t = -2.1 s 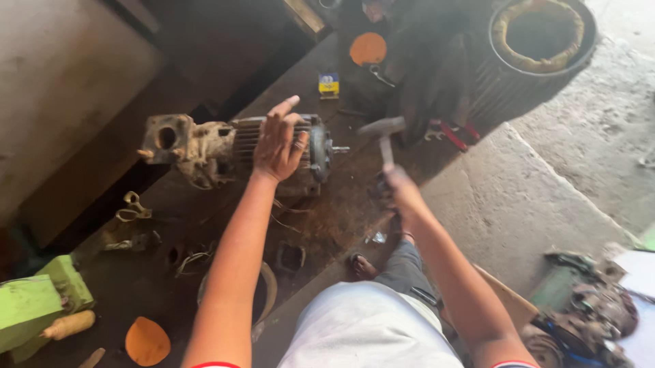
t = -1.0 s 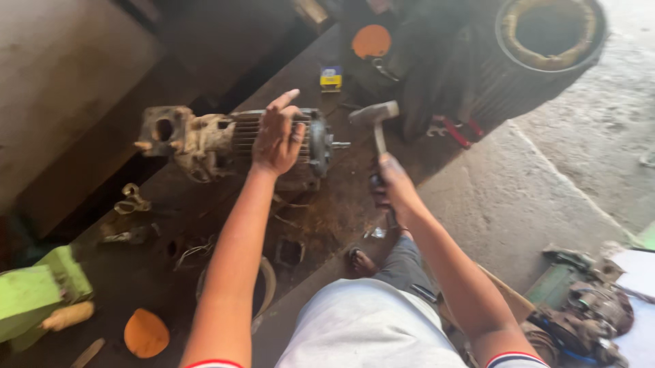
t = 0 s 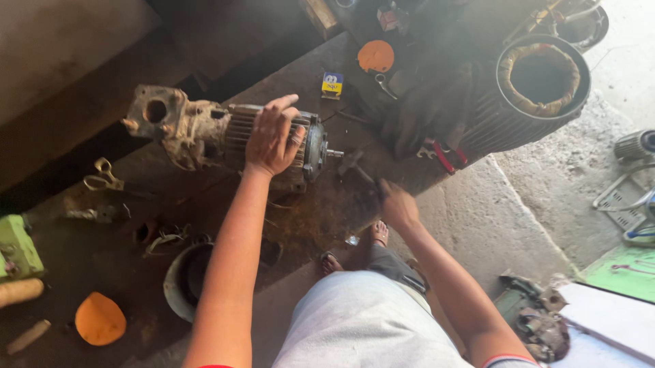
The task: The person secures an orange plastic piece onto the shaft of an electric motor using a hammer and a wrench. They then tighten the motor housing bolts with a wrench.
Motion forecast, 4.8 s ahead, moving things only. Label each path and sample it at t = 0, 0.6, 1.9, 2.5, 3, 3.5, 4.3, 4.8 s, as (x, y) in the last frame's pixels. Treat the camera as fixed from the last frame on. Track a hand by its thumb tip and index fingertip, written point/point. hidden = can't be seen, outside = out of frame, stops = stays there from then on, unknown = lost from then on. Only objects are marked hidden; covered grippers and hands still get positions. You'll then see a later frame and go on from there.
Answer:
electric motor with pump housing: (230, 136) (229, 142) (238, 141) (239, 133) (257, 130) (261, 120) (240, 134) (226, 142)
hammer: (363, 174) (373, 190) stops
large open-ended wrench: hidden hidden hidden hidden hidden (404, 165) (348, 173) (320, 182)
dark cloth rag: (428, 102) (443, 99) (444, 96) (437, 88) stops
left hand: (302, 126)/(296, 113) (297, 125)/(284, 112) (324, 117)/(326, 117) (322, 115)/(325, 117) (328, 174)/(327, 164) (332, 166)/(334, 158) (319, 170)/(322, 162) (291, 135)/(283, 116)
right hand: (373, 192)/(381, 178) (395, 118)/(394, 98) (437, 167)/(432, 163) (427, 168)/(415, 156) (423, 165)/(415, 153) (420, 168)/(417, 162) (354, 179)/(345, 169) (321, 191)/(315, 172)

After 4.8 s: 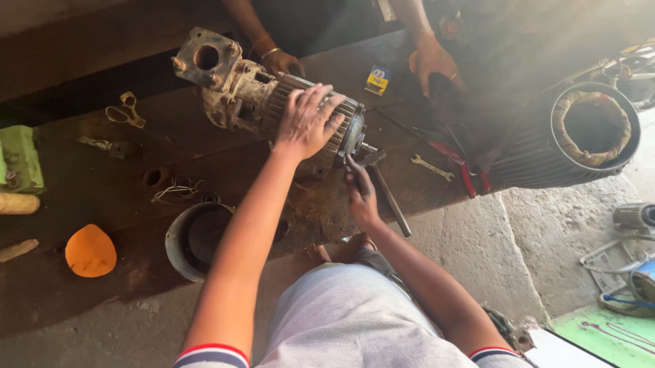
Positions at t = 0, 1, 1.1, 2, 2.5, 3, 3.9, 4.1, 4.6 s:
large open-ended wrench: (349, 170) (362, 149) (367, 150) (361, 160) (361, 161) (340, 174) (360, 158) (358, 165) (411, 178)
right hand: (348, 179)/(347, 159) (372, 160)/(379, 129) (370, 175)/(391, 140) (367, 163)/(368, 161) (363, 164)/(364, 158) (347, 167)/(340, 171) (363, 158)/(362, 155) (352, 162)/(346, 165) (413, 178)/(414, 173)

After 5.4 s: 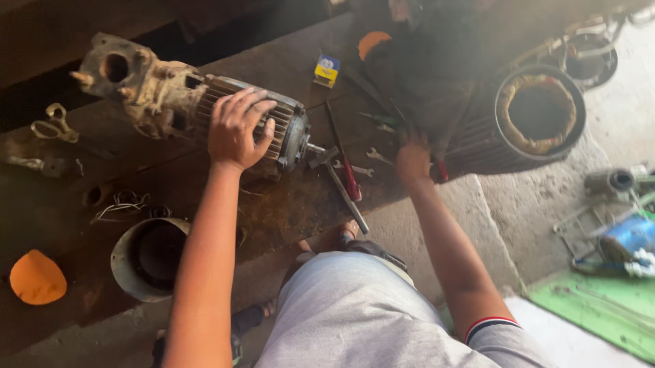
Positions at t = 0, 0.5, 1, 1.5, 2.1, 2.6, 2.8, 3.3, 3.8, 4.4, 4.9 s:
electric motor with pump housing: (200, 105) (204, 119) (204, 116) (203, 114) (198, 113) (197, 114) (197, 114) (195, 118) (195, 115) (190, 113) (189, 110)
medium steel wrench: hidden hidden (338, 166) (307, 166) (305, 166) (292, 184) (278, 171) (308, 177) (290, 179) stops
right hand: (399, 151)/(401, 132) (400, 143)/(400, 139) (340, 168)/(336, 169) (307, 169)/(311, 166) (302, 166)/(303, 170) (294, 172)/(289, 184) (284, 160)/(273, 172) (303, 188)/(305, 163) (284, 184)/(290, 166) (288, 180)/(291, 167) (280, 190)/(288, 172)

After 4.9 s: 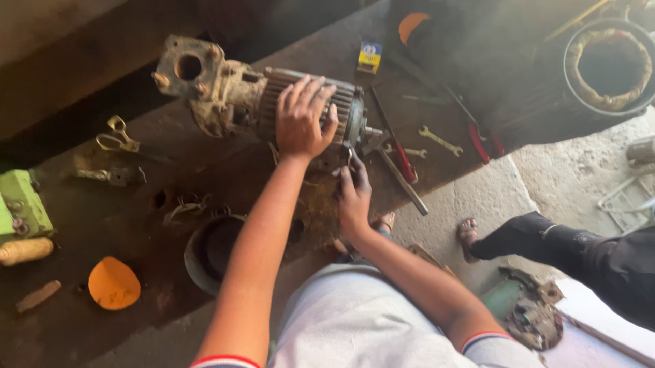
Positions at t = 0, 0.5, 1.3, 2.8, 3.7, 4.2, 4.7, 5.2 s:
electric motor with pump housing: (262, 101) (265, 105) (267, 102) (248, 103) (302, 118) (276, 135) (254, 140) (251, 138)
medium steel wrench: (350, 160) (354, 164) (355, 154) (399, 178) (384, 152) (371, 184) (344, 198) (339, 202)
left hand: (333, 110)/(332, 89) (334, 109)/(333, 89) (336, 109)/(334, 89) (355, 98)/(340, 97) (366, 121)/(358, 119) (342, 134)/(335, 131) (325, 136)/(320, 133) (327, 133)/(321, 131)
right hand: (346, 175)/(350, 157) (354, 168)/(356, 152) (355, 156)/(353, 149) (403, 188)/(406, 169) (381, 160)/(376, 150) (363, 199)/(359, 192) (329, 204)/(328, 198) (324, 206)/(323, 200)

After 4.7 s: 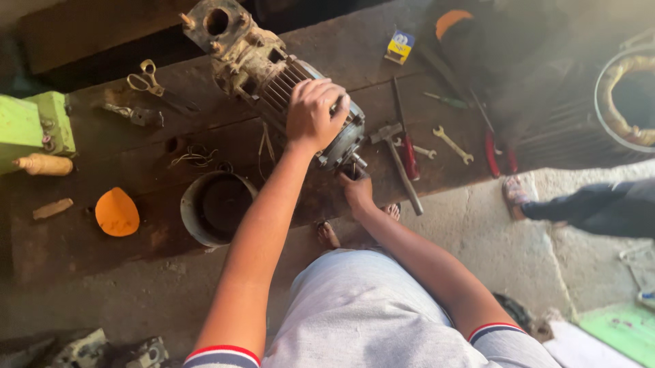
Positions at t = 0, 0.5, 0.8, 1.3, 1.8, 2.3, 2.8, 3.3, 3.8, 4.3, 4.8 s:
electric motor with pump housing: (276, 85) (273, 83) (271, 82) (273, 76) (280, 78) (302, 82) (303, 85) (301, 80) stops
medium steel wrench: (355, 171) (348, 172) (347, 168) (353, 170) (415, 138) (397, 134) (404, 118) (385, 117) (382, 128) (385, 118) (383, 121)
long red-handled screwdriver: (404, 129) (404, 129) (404, 129) (404, 129) (412, 114) (421, 112) (466, 92) stops
left hand: (345, 96)/(341, 93) (348, 93)/(343, 91) (348, 93)/(343, 91) (350, 94)/(344, 90) (354, 95)/(348, 93) (358, 90)/(357, 89) stops
right hand: (339, 173)/(339, 167) (333, 172)/(334, 167) (336, 169)/(336, 164) (347, 167)/(349, 167) (417, 148)/(414, 132) (395, 148)/(390, 132) (422, 122)/(407, 112) (389, 126)/(381, 122) (389, 133)/(383, 128) (387, 125)/(381, 123) (383, 127)/(378, 123)

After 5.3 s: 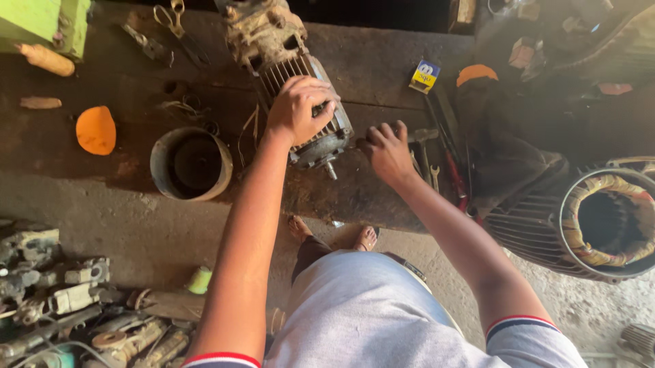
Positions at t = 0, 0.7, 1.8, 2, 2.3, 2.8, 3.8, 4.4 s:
right hand: (367, 150)/(359, 146) (364, 161)/(363, 154) (357, 150)/(356, 145) (356, 155)/(357, 148) (362, 158)/(360, 154) (357, 149)/(357, 139) stops

